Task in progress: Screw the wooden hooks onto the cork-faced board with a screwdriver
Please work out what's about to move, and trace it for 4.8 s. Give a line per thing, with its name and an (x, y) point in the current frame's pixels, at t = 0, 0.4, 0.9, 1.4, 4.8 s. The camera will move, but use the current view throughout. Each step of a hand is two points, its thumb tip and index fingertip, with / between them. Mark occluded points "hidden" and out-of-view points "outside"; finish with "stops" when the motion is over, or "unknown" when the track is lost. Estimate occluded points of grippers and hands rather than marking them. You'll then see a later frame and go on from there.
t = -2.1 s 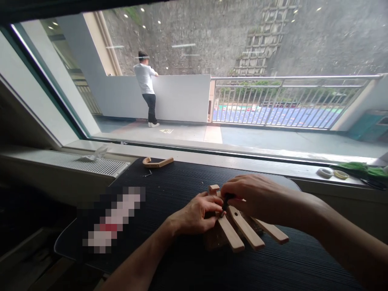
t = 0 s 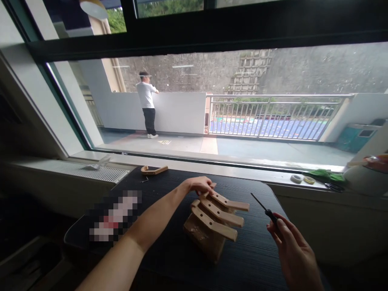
cork-faced board with three wooden hooks: (210, 224) (203, 227) (196, 189) (192, 183) (192, 181)
black-handled screwdriver: (269, 214) (227, 209) (226, 184) (212, 193) (201, 181)
left hand: (216, 199)/(213, 194) (191, 195)/(189, 196) (187, 179)/(187, 180) (185, 185)/(174, 165) (191, 180)/(188, 173)
right hand: (280, 223)/(275, 218) (234, 212)/(229, 207) (225, 191)/(228, 184) (213, 196)/(214, 192) (203, 184)/(198, 181)

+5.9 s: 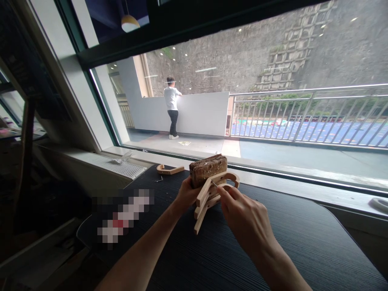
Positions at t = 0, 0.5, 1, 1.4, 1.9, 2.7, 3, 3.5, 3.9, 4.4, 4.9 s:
black-handled screwdriver: (221, 191) (227, 195) (227, 194) (225, 194) (228, 195) (228, 196) (225, 194) (225, 194) (229, 196) (232, 193) (231, 189)
right hand: (226, 198)/(217, 189) (224, 196)/(218, 189) (224, 195)/(218, 189) (228, 201)/(217, 185) (224, 196)/(217, 188) (224, 196)/(217, 187) (227, 202)/(217, 186) (227, 200)/(218, 185) (225, 197)/(217, 188) (232, 195)/(229, 179) (228, 194)/(224, 186)

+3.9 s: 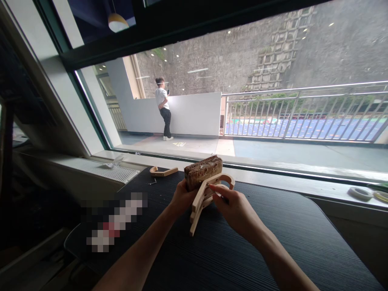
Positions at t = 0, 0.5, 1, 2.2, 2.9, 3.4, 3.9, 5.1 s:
black-handled screwdriver: (219, 194) (221, 190) (220, 187) (220, 186) (223, 186) (219, 190) (220, 188) (224, 188)
right hand: (215, 195)/(208, 187) (222, 192)/(219, 177) (217, 192)/(214, 184) (221, 188)/(218, 185) (221, 188)/(221, 186) (219, 193)/(213, 187) (220, 192)/(218, 184) (220, 189)/(218, 185)

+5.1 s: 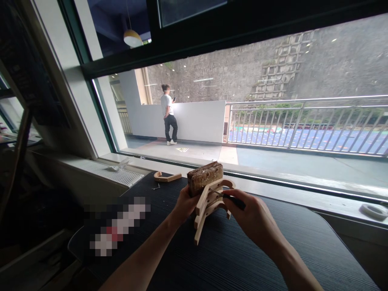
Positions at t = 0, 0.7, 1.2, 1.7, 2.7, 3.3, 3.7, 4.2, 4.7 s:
right hand: (225, 199)/(223, 194) (224, 201)/(218, 195) (223, 204)/(215, 196) (223, 200)/(218, 195) (222, 203)/(215, 196) (222, 201)/(219, 199) (226, 204)/(218, 195) (226, 195)/(223, 196) (227, 203)/(224, 200)

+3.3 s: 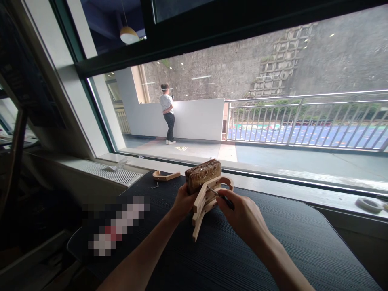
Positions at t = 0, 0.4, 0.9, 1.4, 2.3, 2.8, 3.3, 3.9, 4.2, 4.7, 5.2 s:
right hand: (220, 197)/(217, 196) (224, 201)/(216, 192) (223, 192)/(220, 193) (224, 200)/(221, 197) (222, 199)/(216, 193) (222, 201)/(218, 196) (223, 196)/(221, 196) (223, 195)/(223, 195) (226, 189)/(226, 192) (223, 195)/(222, 193) (221, 199)/(217, 192)

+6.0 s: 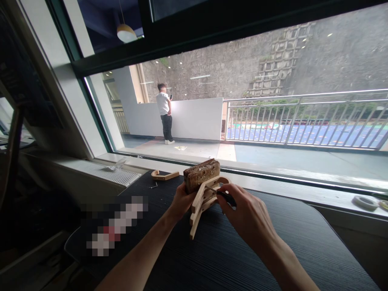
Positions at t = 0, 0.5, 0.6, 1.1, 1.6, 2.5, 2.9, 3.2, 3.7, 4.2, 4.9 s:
right hand: (221, 196)/(220, 192) (225, 188)/(223, 190) (225, 188)/(223, 189) (220, 194)/(216, 191) (221, 199)/(217, 192) (220, 199)/(216, 195) (219, 195)/(218, 192) (219, 199)/(214, 197) (217, 196)/(217, 198) (221, 199)/(217, 195) (224, 195)/(219, 189)

